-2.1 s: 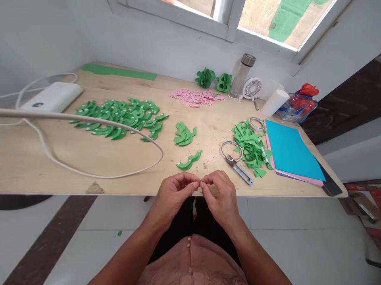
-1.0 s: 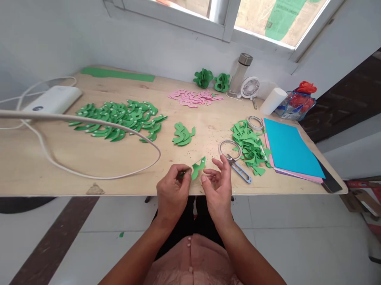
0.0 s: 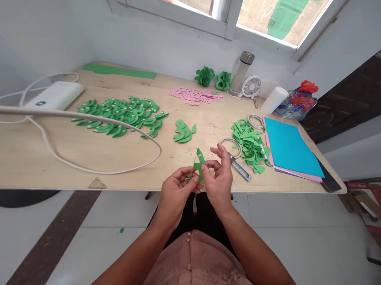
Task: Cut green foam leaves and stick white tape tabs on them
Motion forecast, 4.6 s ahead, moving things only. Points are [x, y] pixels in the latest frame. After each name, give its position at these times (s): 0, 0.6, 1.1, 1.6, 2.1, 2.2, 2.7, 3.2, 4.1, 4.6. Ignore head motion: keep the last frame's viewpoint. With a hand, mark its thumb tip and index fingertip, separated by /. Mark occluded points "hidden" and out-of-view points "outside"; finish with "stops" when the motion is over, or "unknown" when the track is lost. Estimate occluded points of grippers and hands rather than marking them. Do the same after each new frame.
green foam leaf with tape tabs: [198, 166] [195, 162] [197, 163] [197, 164] [195, 164] [195, 164] [197, 168] [196, 165] [202, 167] [204, 174]
left hand: [203, 177]/[198, 173] [200, 172]/[197, 172] [200, 175]/[199, 175] [200, 176]/[199, 176] [198, 177]/[198, 177] [197, 177]/[197, 178] [196, 180]/[198, 181] [197, 177]/[196, 178] [198, 176]/[195, 178] [199, 180]/[199, 185]
right hand: [204, 166]/[217, 145] [206, 174]/[201, 173] [203, 174]/[199, 176] [204, 174]/[200, 177] [202, 176]/[198, 179] [203, 177]/[197, 180] [205, 177]/[199, 179] [207, 175]/[202, 177] [207, 171]/[204, 176] [206, 170]/[205, 176]

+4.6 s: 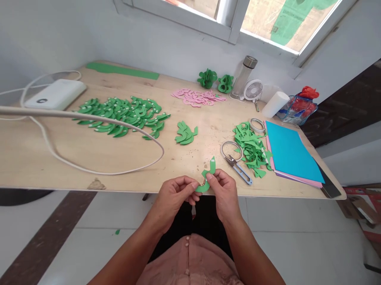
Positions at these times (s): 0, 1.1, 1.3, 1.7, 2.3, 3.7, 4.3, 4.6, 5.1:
green foam leaf with tape tabs: [207, 177] [151, 129] [152, 131] [151, 135] hidden hidden hidden hidden hidden
left hand: [201, 184]/[201, 188] [150, 128]/[149, 128] [147, 130]/[149, 130] [141, 131]/[143, 133] [154, 132]/[152, 131] [182, 140]/[178, 133] [178, 135]/[176, 131] [177, 135]/[177, 133] [176, 134]/[176, 135]
right hand: [208, 173]/[207, 179] [212, 170]/[213, 166] [212, 170]/[213, 165] [213, 170]/[213, 165] [213, 172]/[211, 167] [212, 174]/[208, 168] stops

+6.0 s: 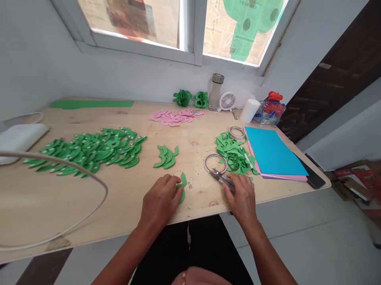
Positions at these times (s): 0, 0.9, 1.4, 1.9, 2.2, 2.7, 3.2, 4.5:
blue-handled thread snips: [224, 180] [207, 200] [201, 203] [200, 205] [200, 207] [214, 193] [226, 178] [227, 181]
left hand: [178, 187]/[180, 187] [187, 197]/[192, 197] [186, 199]/[189, 202] [186, 200]/[190, 204] [185, 201]/[189, 206] [177, 195]/[179, 197] [183, 196]/[184, 199] [178, 192]/[178, 189]
right hand: [226, 184]/[226, 178] [212, 206]/[208, 194] [205, 207]/[200, 195] [204, 209]/[199, 197] [204, 210]/[199, 198] [218, 199]/[215, 187] [228, 181]/[229, 174] [199, 196]/[200, 204]

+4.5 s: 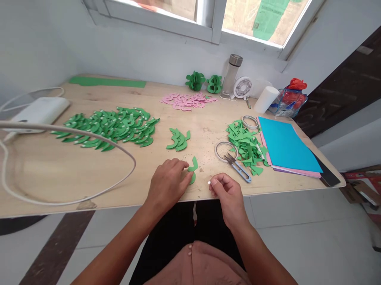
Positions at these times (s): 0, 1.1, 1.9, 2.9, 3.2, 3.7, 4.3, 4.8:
curved green foam leaf: [193, 170] [196, 179] [204, 184] [196, 182] [199, 182] [203, 183] [201, 187] [199, 189]
left hand: [190, 173]/[189, 171] [186, 168]/[188, 165] [198, 173]/[195, 177] [204, 172]/[201, 174] [205, 177]/[203, 178] [206, 182]/[206, 182] [205, 183]/[205, 185] [203, 183]/[205, 186]
right hand: [211, 179]/[211, 187] [213, 175]/[212, 171] [206, 176]/[208, 162] [205, 179]/[212, 167] [212, 178]/[208, 178] [209, 179]/[206, 181] [207, 181]/[205, 182] [207, 182]/[204, 184]

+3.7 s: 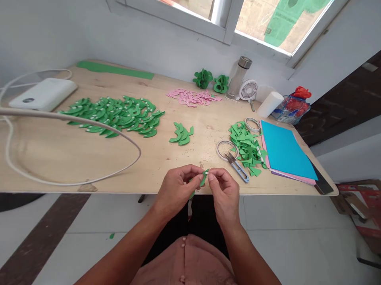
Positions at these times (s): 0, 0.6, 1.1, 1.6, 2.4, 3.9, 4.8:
curved green foam leaf: [204, 178] [201, 182] [199, 184] [201, 177] [197, 189] [202, 166] [202, 166]
left hand: [207, 176]/[207, 177] [206, 178]/[206, 180] [205, 177]/[205, 180] [202, 178]/[203, 180] [207, 180]/[206, 182] [204, 165]/[205, 162] [201, 160]/[202, 159]
right hand: [210, 175]/[207, 176] [208, 176]/[206, 177] [208, 177]/[205, 179] [207, 177]/[203, 179] [207, 177]/[205, 177] [238, 169]/[239, 162] [239, 169]/[242, 159]

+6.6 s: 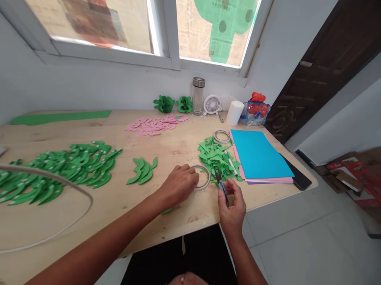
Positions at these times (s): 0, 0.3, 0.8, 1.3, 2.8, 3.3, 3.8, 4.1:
blue-handled thread snips: [222, 188] [224, 187] [231, 180] [214, 157] [217, 191] [214, 201] [219, 218] [206, 221]
thin tape roll: [200, 177] [200, 175] [220, 137] stops
white tape strip: [233, 167] [233, 167] [199, 164] [197, 167] [211, 201] [206, 208] [201, 217] [197, 218]
left hand: [194, 183]/[195, 188] [196, 184]/[197, 189] [190, 181]/[189, 183] [184, 182]/[183, 186] [181, 234]/[191, 203] [180, 237]/[193, 230] [176, 242]/[188, 235] [175, 245]/[186, 237]
right hand: [222, 191]/[227, 180] [223, 192]/[230, 180] [231, 185]/[235, 174] [202, 160]/[205, 158] [195, 198]/[200, 200] [197, 206]/[199, 207] [224, 214]/[208, 216] [208, 224]/[197, 226]

